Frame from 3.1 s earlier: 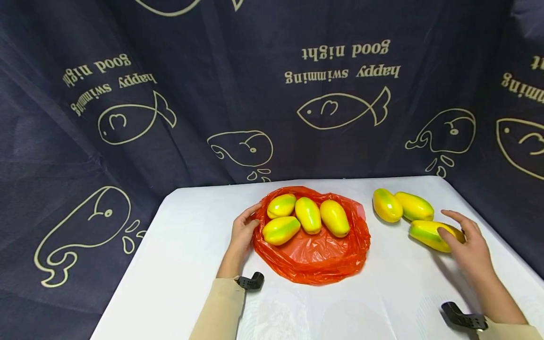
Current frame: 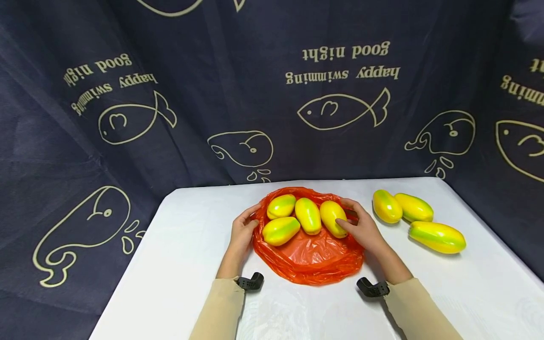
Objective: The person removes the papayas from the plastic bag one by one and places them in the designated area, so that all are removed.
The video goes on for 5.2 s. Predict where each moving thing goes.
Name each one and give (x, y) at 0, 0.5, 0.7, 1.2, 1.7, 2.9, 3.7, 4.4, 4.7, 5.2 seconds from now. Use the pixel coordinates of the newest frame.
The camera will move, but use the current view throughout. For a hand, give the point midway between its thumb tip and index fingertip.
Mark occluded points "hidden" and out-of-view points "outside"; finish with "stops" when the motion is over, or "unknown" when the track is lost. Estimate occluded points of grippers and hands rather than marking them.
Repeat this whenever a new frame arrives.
yellow papaya: (334, 219) (334, 219) (334, 218) (334, 219) (334, 219) (340, 214) (355, 212) (375, 218) (382, 221) (392, 229)
right hand: (341, 210) (337, 212) (336, 213) (336, 214) (337, 214) (344, 210) (359, 208) (379, 214) (387, 217) (396, 224)

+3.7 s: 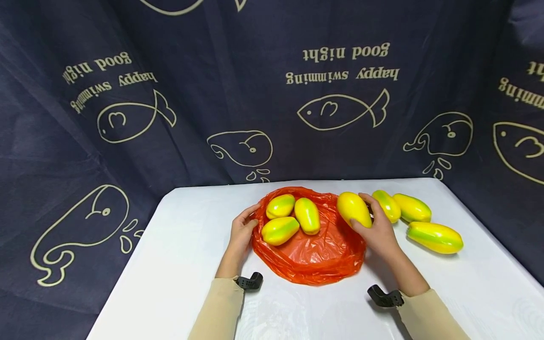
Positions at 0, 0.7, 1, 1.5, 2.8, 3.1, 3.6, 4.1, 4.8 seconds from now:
yellow papaya: (354, 212) (374, 218) (381, 221) (391, 229) (395, 236) stops
right hand: (358, 209) (378, 214) (386, 217) (395, 224) (399, 230) (402, 228) (399, 221) (387, 212) (360, 197)

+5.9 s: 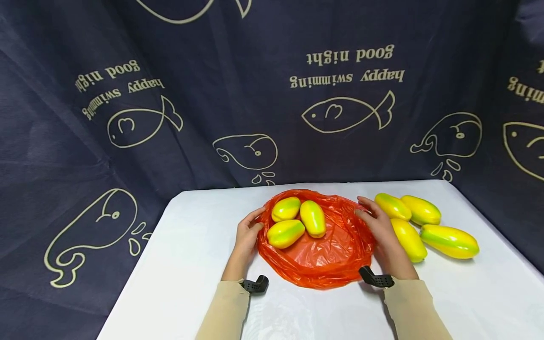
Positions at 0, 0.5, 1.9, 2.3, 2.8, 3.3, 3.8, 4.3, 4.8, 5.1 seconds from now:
left hand: (264, 217) (264, 217) (262, 214) (261, 210) (276, 209) (283, 216) (285, 222) (288, 226) (290, 231) (290, 231)
right hand: (359, 204) (353, 208) (349, 210) stops

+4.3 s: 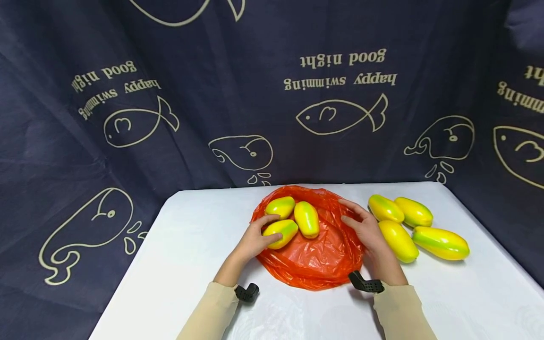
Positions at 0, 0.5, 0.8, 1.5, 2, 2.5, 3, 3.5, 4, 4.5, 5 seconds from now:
yellow papaya with a green stripe: (280, 234) (281, 235) (281, 235) (278, 228) (266, 213) (248, 208) (236, 208) (229, 211) (226, 215) stops
left hand: (282, 227) (283, 231) (284, 231) (280, 223) (265, 210) (247, 204) (235, 205) (228, 207) (225, 211) stops

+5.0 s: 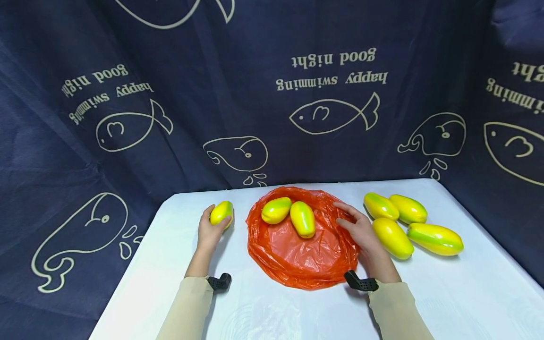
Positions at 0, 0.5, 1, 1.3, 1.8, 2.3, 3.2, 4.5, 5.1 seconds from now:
left hand: (220, 213) (218, 212) (215, 211) (214, 211) (217, 203) (227, 195) (257, 195) (272, 203) (274, 207)

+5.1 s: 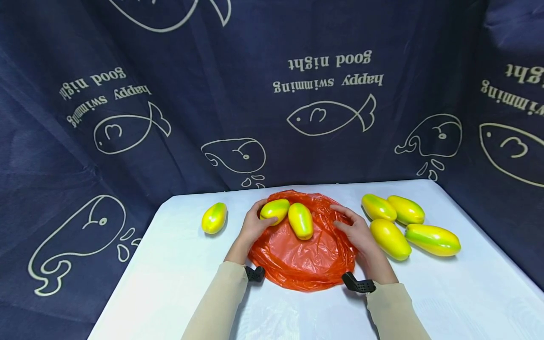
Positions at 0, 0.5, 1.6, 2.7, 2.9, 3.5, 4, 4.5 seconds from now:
yellow-green papaya: (275, 212) (275, 211) (271, 209) (246, 198) (239, 199) (237, 205) (239, 208) (240, 211)
left hand: (272, 209) (272, 211) (269, 208) (243, 200) (237, 201) (234, 206) (236, 209) (236, 212)

